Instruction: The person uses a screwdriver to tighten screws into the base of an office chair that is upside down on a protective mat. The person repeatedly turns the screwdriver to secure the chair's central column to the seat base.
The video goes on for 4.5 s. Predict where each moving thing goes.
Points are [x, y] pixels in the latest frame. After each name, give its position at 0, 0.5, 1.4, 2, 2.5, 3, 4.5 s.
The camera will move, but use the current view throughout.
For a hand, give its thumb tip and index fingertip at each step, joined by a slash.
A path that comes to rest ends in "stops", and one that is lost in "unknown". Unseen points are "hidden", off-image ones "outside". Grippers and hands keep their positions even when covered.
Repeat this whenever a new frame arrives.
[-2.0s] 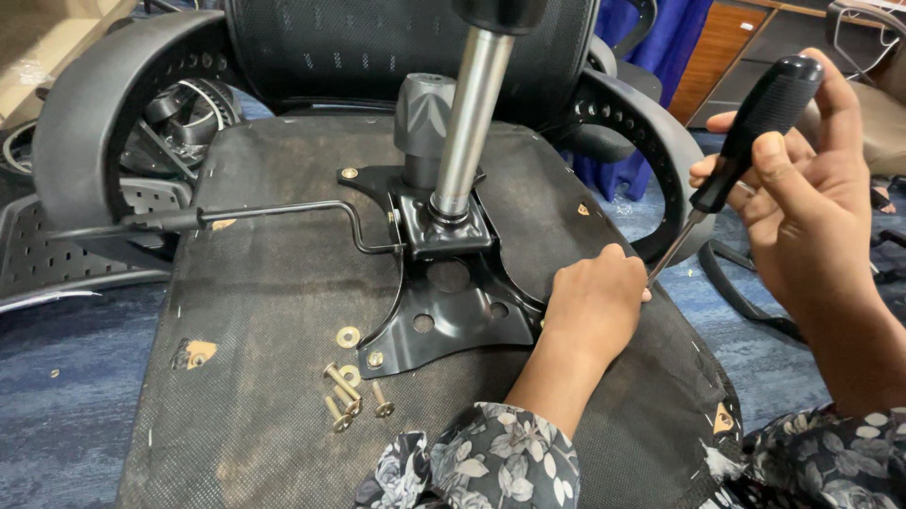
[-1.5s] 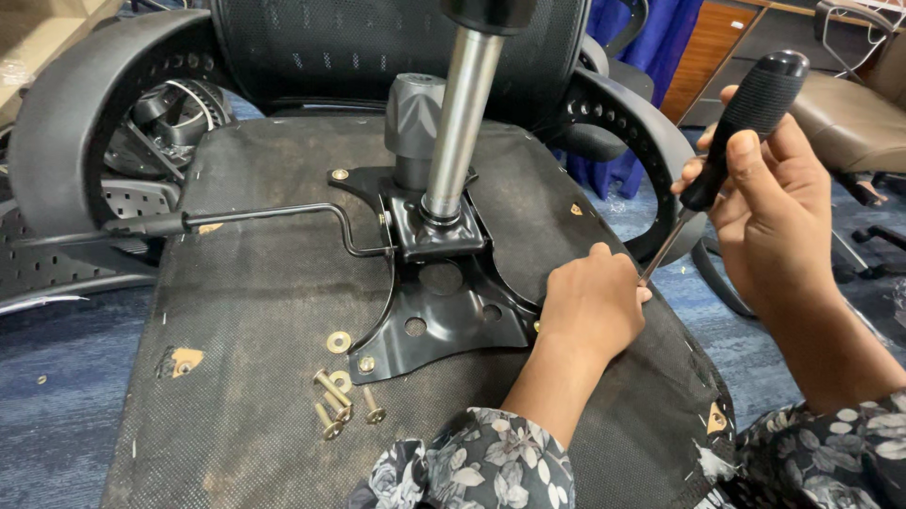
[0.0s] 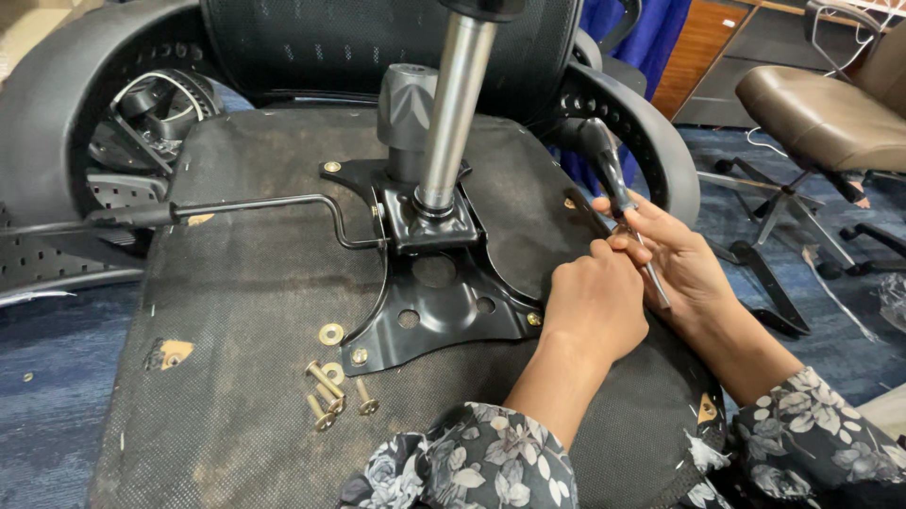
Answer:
black-handled screwdriver: [621, 206] [648, 200] stops
right hand: [633, 207]/[603, 197] [671, 198]/[637, 204] [679, 196]/[627, 184] stops

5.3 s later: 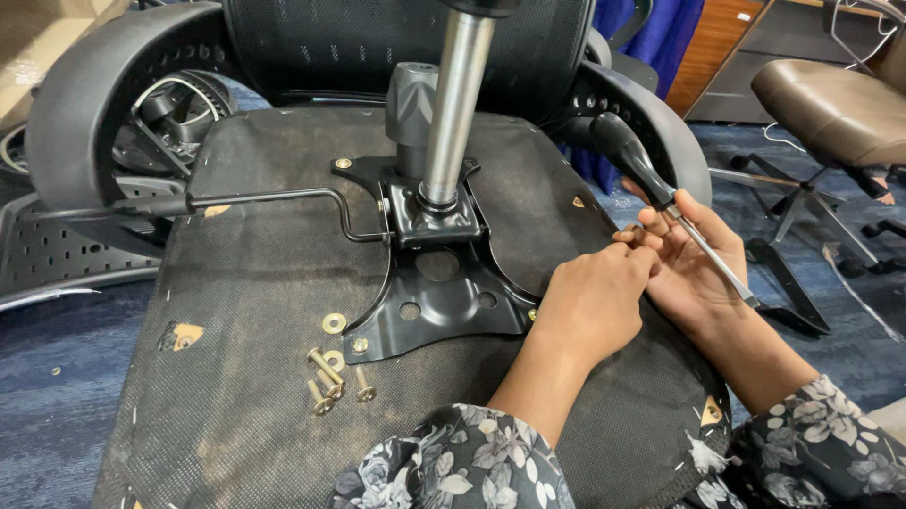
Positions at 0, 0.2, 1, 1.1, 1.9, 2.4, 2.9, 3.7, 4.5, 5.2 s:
left hand: [629, 284]/[644, 270] [630, 283]/[647, 265] [627, 288]/[651, 259] [628, 284]/[646, 260] [639, 287]/[643, 281] [642, 281]/[646, 256] [645, 295]/[650, 274] [637, 280]/[645, 259] [634, 276]/[621, 250] [638, 279]/[624, 272]
right hand: [687, 195]/[637, 189] [687, 192]/[633, 188] [686, 191]/[635, 188] [684, 193]/[634, 191] [683, 193]/[638, 197] [683, 190]/[635, 190] [679, 194]/[646, 220] [678, 189]/[640, 210] [682, 193]/[643, 197] [680, 192]/[644, 197]

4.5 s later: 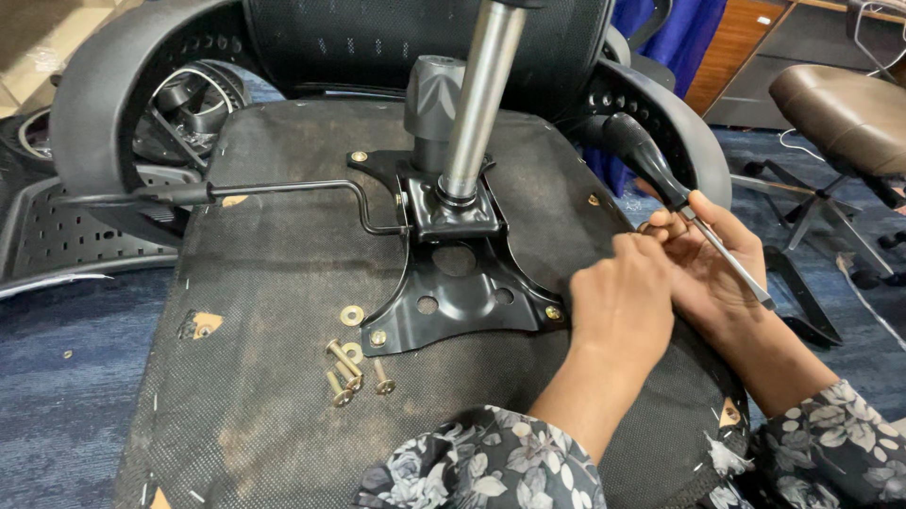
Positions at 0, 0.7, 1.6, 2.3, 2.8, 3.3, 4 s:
black-handled screwdriver: [677, 198] [676, 199] [681, 197] [761, 148] [743, 159] stops
left hand: [650, 278]/[637, 252] [653, 282]/[639, 274] [645, 292]/[645, 287] [658, 291]/[643, 281] [662, 291]/[642, 281] [656, 291]/[651, 275] [651, 289]/[649, 274]
right hand: [701, 196]/[660, 200] [699, 195]/[662, 199] [701, 195]/[658, 216] [758, 170]/[752, 134] [742, 183]/[730, 150] [741, 183]/[724, 155] [742, 182]/[732, 152]

